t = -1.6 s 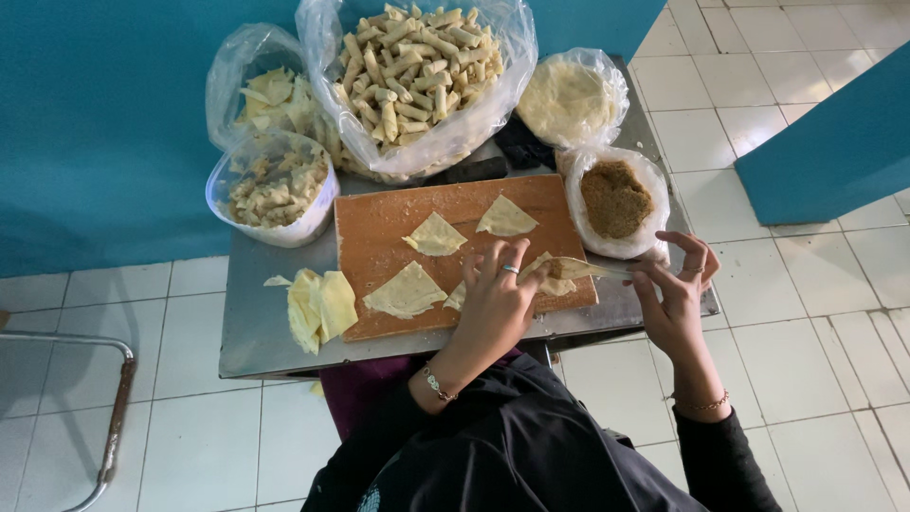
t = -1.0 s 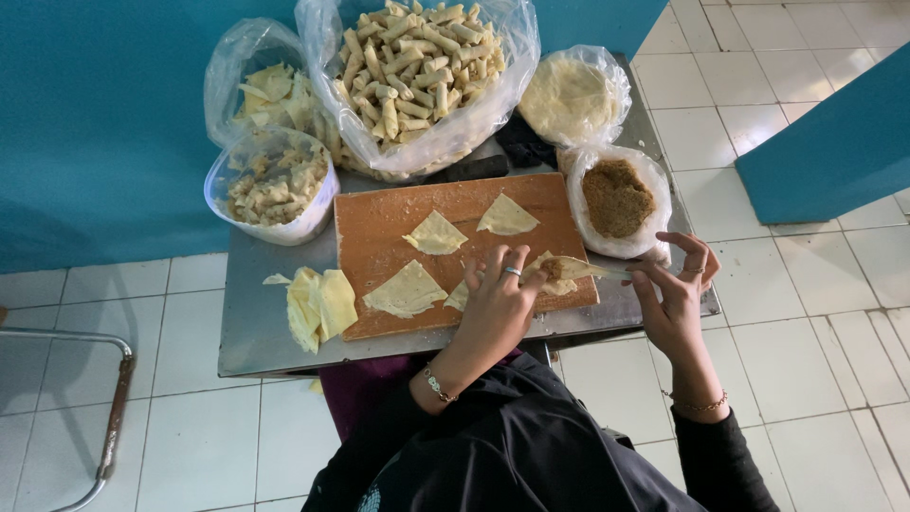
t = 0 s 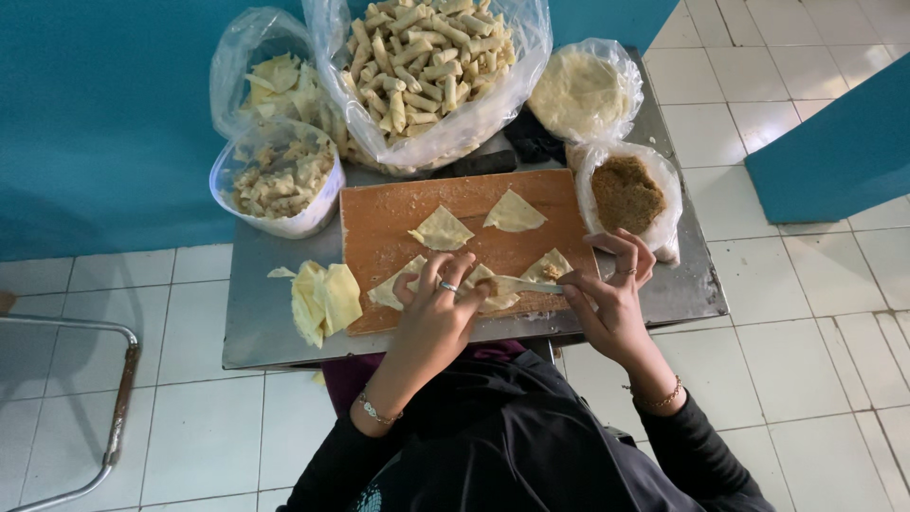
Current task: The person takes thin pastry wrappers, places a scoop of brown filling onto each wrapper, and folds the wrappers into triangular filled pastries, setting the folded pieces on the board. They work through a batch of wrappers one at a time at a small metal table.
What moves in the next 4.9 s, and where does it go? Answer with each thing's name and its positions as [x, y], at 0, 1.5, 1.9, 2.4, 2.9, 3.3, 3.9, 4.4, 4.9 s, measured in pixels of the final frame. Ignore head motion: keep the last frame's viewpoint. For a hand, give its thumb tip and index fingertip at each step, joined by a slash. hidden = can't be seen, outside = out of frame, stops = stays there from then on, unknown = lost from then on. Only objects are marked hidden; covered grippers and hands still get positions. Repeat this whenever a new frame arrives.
pale plastic spoon: [516, 286] [612, 210] [636, 208] [540, 246] [447, 279] [450, 276] [483, 221] stops
left hand: [476, 307]/[487, 292] [480, 299]/[469, 299] [465, 292]/[463, 288] [393, 294]/[412, 279] [399, 308]/[416, 287] [400, 306]/[415, 287] [426, 275]/[441, 242] [429, 260]/[452, 234] [423, 262]/[448, 235]
right hand: [565, 290]/[563, 286] [636, 223]/[638, 226] [683, 224]/[673, 232] [592, 257]/[586, 260] [493, 284]/[493, 280] [499, 276]/[497, 276] [526, 232]/[525, 229] [519, 235]/[516, 232] [519, 239]/[519, 234]

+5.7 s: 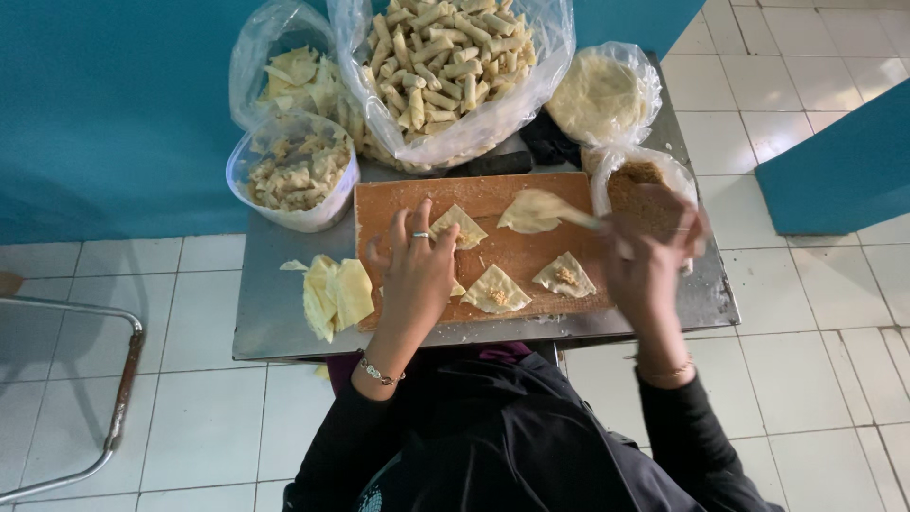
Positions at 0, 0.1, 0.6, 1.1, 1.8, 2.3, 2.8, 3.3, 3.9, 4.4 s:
pale plastic spoon: [563, 210] [619, 201] [625, 216] [654, 208] [554, 203] [550, 204] [553, 203] [576, 196] [627, 222] [627, 222]
left hand: [448, 248]/[454, 226] [453, 249]/[452, 233] [464, 237]/[458, 237] [494, 242]/[490, 228] [477, 237]/[509, 210] [483, 239]/[508, 210] [486, 241]/[508, 216] [495, 234]/[495, 230] [468, 294]/[450, 294] [471, 300]/[463, 290]
right hand: [604, 232]/[606, 235] [661, 232]/[661, 236] [657, 232]/[654, 230] [708, 221]/[698, 232] [595, 203]/[596, 202] [591, 205]/[592, 203] [594, 202]/[593, 204] [623, 200]/[618, 205] [607, 255]/[630, 237] [515, 307]/[528, 294]

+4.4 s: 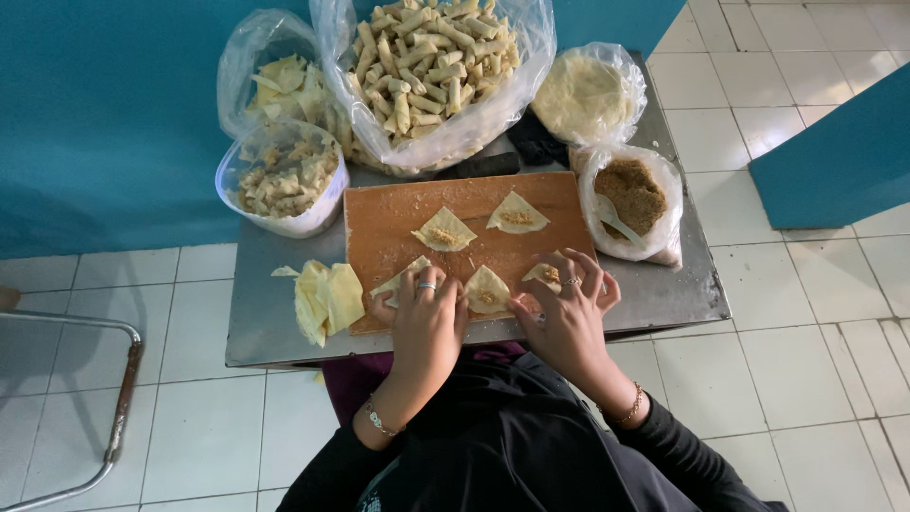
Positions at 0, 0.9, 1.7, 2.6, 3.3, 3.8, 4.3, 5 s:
left hand: [465, 301]/[457, 292] [487, 302]/[493, 276] [487, 310]/[488, 302] [481, 314]/[488, 298] [486, 305]/[484, 301] [486, 297]/[488, 292] [486, 303]/[482, 296] [484, 296]/[477, 292]
right hand: [509, 307]/[522, 294] [505, 304]/[515, 276] [514, 312]/[508, 279] [503, 341]/[493, 295] [504, 308]/[508, 302] [501, 301]/[503, 291] [501, 309]/[511, 299] [497, 305]/[500, 290]

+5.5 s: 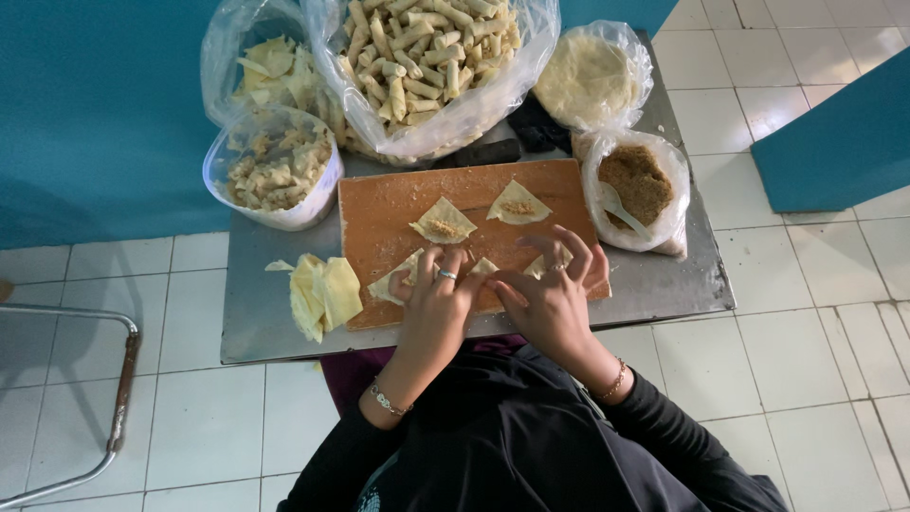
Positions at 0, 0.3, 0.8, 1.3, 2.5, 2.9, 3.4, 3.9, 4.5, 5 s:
left hand: [471, 289]/[482, 275] [481, 289]/[478, 276] [467, 286]/[477, 268] [469, 286]/[476, 260] [380, 275]/[372, 264] [392, 278]/[375, 280] [394, 279]/[390, 274] [414, 281]/[418, 259] [421, 288]/[422, 274] [419, 307]/[420, 276]
right hand: [494, 289]/[497, 279] [495, 289]/[494, 278] [492, 287]/[490, 277] [507, 282]/[489, 265] [479, 113]/[501, 33] [464, 277]/[469, 264] [448, 289]/[453, 268] [447, 284]/[459, 256] [446, 293]/[440, 258] [437, 294]/[433, 270]

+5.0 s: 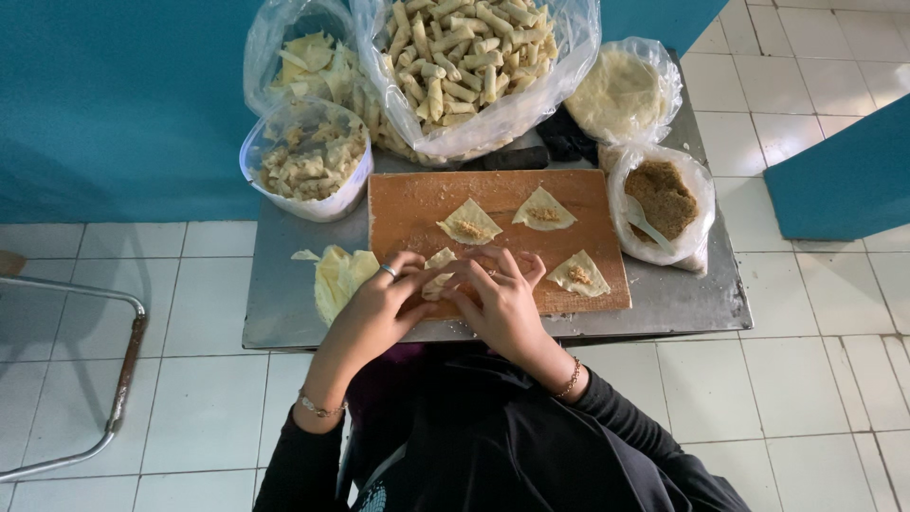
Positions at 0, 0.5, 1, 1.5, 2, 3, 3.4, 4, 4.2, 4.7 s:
thin triangular pastry wrapper: [439, 273] [442, 268] [441, 264] [442, 268] [443, 264] [443, 261] [443, 259] [445, 256] [444, 252] [450, 245]
left hand: [432, 308]/[435, 277] [436, 281]/[431, 276] [441, 281]/[436, 273] [437, 288]/[429, 275] [434, 281]/[431, 274] [427, 276]/[436, 268] [435, 273]/[435, 264] [427, 268]/[435, 261] [425, 267]/[433, 253] [418, 274]/[436, 243]
right hand: [450, 296]/[449, 272] [465, 291]/[458, 270] [458, 289]/[446, 282] [457, 291]/[446, 271] [447, 288]/[443, 276] [448, 281]/[442, 275] [447, 279]/[447, 269] [453, 276]/[438, 264] [453, 267]/[447, 257] [455, 270]/[445, 253]

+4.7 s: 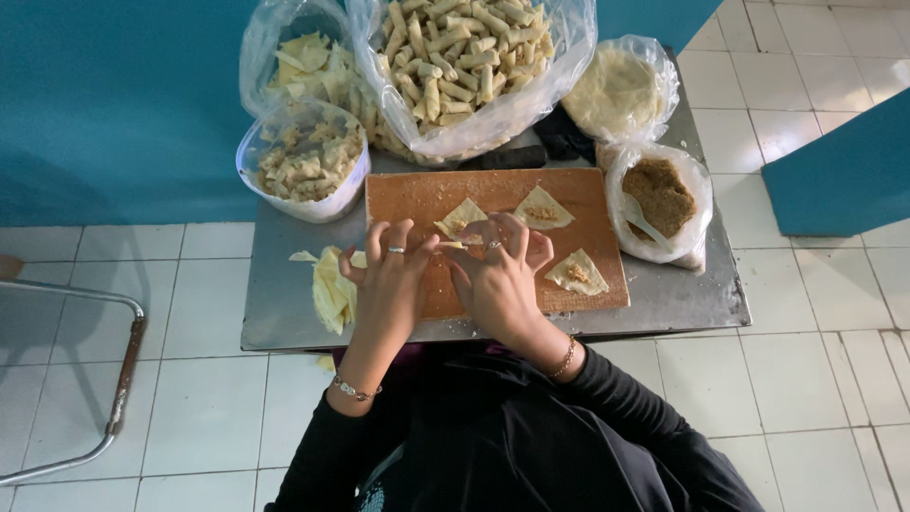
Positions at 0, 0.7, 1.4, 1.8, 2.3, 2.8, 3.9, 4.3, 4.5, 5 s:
left hand: [417, 274]/[435, 242] [379, 256]/[392, 222] [443, 227]/[430, 219] [438, 221]/[427, 215] [456, 218]/[454, 214] [447, 224]/[461, 202] [458, 224]/[457, 220] [466, 220]/[461, 214] [460, 220]/[453, 208] [455, 233]/[452, 218]
right hand: [454, 269]/[444, 253] [439, 251]/[435, 230] [499, 217]/[511, 206] [481, 229]/[494, 220] [483, 223]/[489, 206] [480, 234]/[476, 189] [478, 225]/[475, 207] [470, 227]/[472, 217] [470, 231]/[470, 220] [480, 233]/[472, 224]

